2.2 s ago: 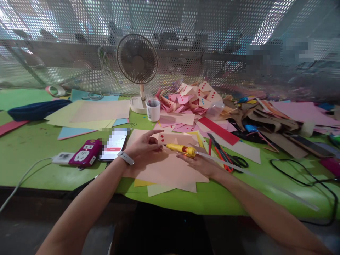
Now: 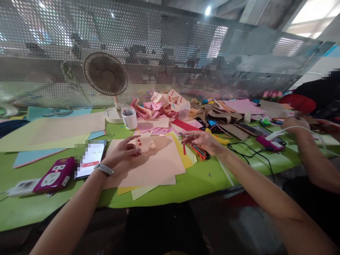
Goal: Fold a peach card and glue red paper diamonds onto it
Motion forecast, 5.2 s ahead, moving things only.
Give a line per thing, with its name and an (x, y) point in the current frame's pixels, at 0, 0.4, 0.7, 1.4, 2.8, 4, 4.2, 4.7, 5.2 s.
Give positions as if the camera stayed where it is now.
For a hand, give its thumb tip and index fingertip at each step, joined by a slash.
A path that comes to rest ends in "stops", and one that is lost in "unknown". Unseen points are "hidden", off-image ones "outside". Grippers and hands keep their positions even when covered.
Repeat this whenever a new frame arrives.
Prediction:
folded peach card with red diamonds: (146, 144) (147, 144) (147, 144) (151, 145) (156, 152) (157, 156) stops
metal tweezers: (187, 136) (182, 137) (184, 125) (182, 123) (169, 130) (167, 134) stops
left hand: (141, 149)/(140, 136) (141, 149)/(140, 137) (142, 149)/(141, 138) (143, 150)/(143, 139) (144, 158)/(147, 145) (144, 162)/(149, 148) stops
right hand: (190, 140)/(183, 136) (175, 138)/(178, 141) (175, 125)/(176, 131) (173, 122)/(173, 128) (163, 129)/(163, 133) (159, 136)/(160, 139) stops

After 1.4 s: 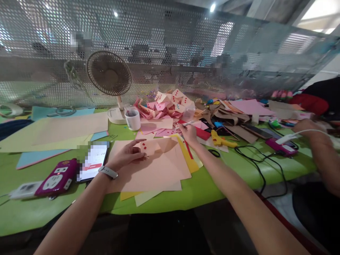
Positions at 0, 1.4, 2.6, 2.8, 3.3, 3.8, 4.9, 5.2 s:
folded peach card with red diamonds: (155, 147) (160, 154) (161, 159) stops
metal tweezers: (187, 124) (174, 132) (171, 136) (171, 136) (171, 135) (171, 136) (169, 138) (168, 138)
left hand: (146, 153)/(146, 140) (147, 161)/(151, 147) (147, 165)/(153, 151) stops
right hand: (177, 123)/(178, 129) (168, 131)/(167, 135) (164, 138)/(164, 141) (164, 138)/(165, 141) (164, 137)/(164, 140) (165, 136)/(164, 140) (161, 141)/(161, 143) (161, 140)/(160, 143)

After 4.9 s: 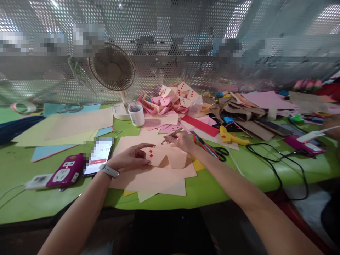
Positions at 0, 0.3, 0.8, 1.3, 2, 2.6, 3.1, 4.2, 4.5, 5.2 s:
folded peach card with red diamonds: (165, 157) (165, 157) (165, 153) (158, 145) (158, 145) (158, 146) (158, 147) (158, 144) (158, 143) (155, 138)
metal tweezers: (173, 135) (173, 134) (185, 125) (171, 148) (169, 150) (168, 151) (168, 152) (172, 142) (172, 143) (169, 146)
small red paper diamond: (162, 144) (162, 143) (157, 147) (149, 152) (148, 152) (148, 153) (150, 153) (151, 147) (151, 146) hidden
left hand: (150, 162)/(155, 147) (150, 162)/(155, 146) (149, 157)/(153, 142) (149, 153)/(152, 139) (149, 155)/(152, 139) (149, 155)/(153, 140) (149, 155)/(153, 142) (151, 148)/(149, 133) (151, 148)/(148, 133) (151, 144)/(150, 134)
right hand: (165, 137)/(165, 140) (165, 136)/(164, 140) (173, 126)/(172, 129) (159, 152)/(157, 154) (157, 154)/(156, 154) (157, 156)/(156, 156) (157, 156)/(156, 156) (161, 142)/(159, 138) (161, 141)/(159, 137) (158, 145)/(154, 142)

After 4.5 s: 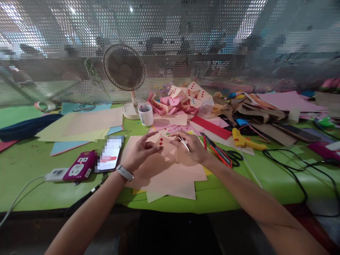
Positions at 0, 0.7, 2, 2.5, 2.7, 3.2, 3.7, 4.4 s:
yellow hot glue gun: (243, 142) (243, 142) (243, 142) (243, 142) (243, 142) (243, 142) (239, 139) (202, 121)
folded peach card with red diamonds: (168, 144) (165, 138) (165, 132) (158, 137) (149, 135) (155, 137) stops
metal tweezers: (184, 144) (181, 147) (187, 129) (181, 128) (189, 130) (182, 158) stops
small red paper diamond: (160, 147) hidden (158, 133) (146, 137) (136, 138) (142, 138) stops
left hand: (161, 148)/(157, 133) (161, 144)/(159, 134) (166, 152)/(169, 141) (170, 144)/(172, 145) (162, 135)/(161, 137) (167, 138)/(160, 142) (164, 137)/(163, 137) (165, 138)/(165, 139)
right hand: (171, 142)/(170, 138) (168, 146)/(164, 142) (173, 128)/(170, 123) (171, 124)/(166, 118) (183, 139)/(178, 130) (218, 146)/(208, 140) (245, 146)/(241, 138) (193, 129)/(192, 128)

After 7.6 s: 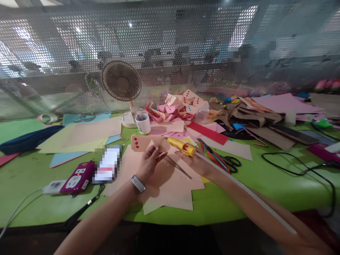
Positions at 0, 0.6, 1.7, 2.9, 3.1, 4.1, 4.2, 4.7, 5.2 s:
yellow hot glue gun: (182, 147) (224, 121) (231, 146) (241, 145) stops
folded peach card with red diamonds: (149, 143) (148, 143) (143, 140) (136, 140) (136, 140) (139, 141) stops
metal tweezers: (178, 167) (178, 167) (178, 167) (183, 137) (185, 133) (176, 131) stops
small red paper diamond: (137, 147) (136, 146) (131, 144) (125, 145) (124, 146) (128, 145) stops
left hand: (161, 147)/(162, 149) (159, 145)/(160, 146) (154, 143)/(152, 145) (147, 141)/(146, 144) (147, 141)/(146, 144) (149, 142)/(146, 145) stops
right hand: (178, 154)/(177, 152) (217, 127)/(215, 128) (225, 148)/(222, 148) (180, 130)/(185, 134) (177, 137)/(183, 142) (169, 132)/(168, 133) stops

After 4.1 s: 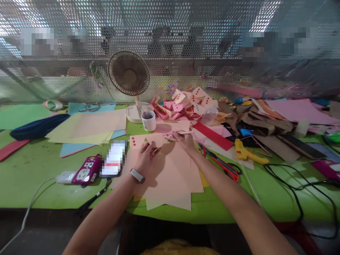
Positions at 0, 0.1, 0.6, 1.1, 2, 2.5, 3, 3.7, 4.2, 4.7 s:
folded peach card with red diamonds: (146, 141) (146, 141) (146, 141) (146, 141) (146, 141) (146, 141) (146, 141) (146, 141) (146, 141) (154, 144)
small red paper diamond: (134, 145) (134, 145) (134, 145) (135, 145) (135, 144) (135, 144) (135, 144) (135, 144) (135, 144) (143, 147)
left hand: (155, 143)/(152, 146) (155, 143)/(152, 146) (155, 143)/(152, 146) (156, 143)/(153, 146) (156, 143)/(152, 146) (156, 143)/(152, 147) (156, 143)/(152, 147) (156, 143)/(152, 146) (156, 143)/(153, 145) (164, 150)/(165, 152)

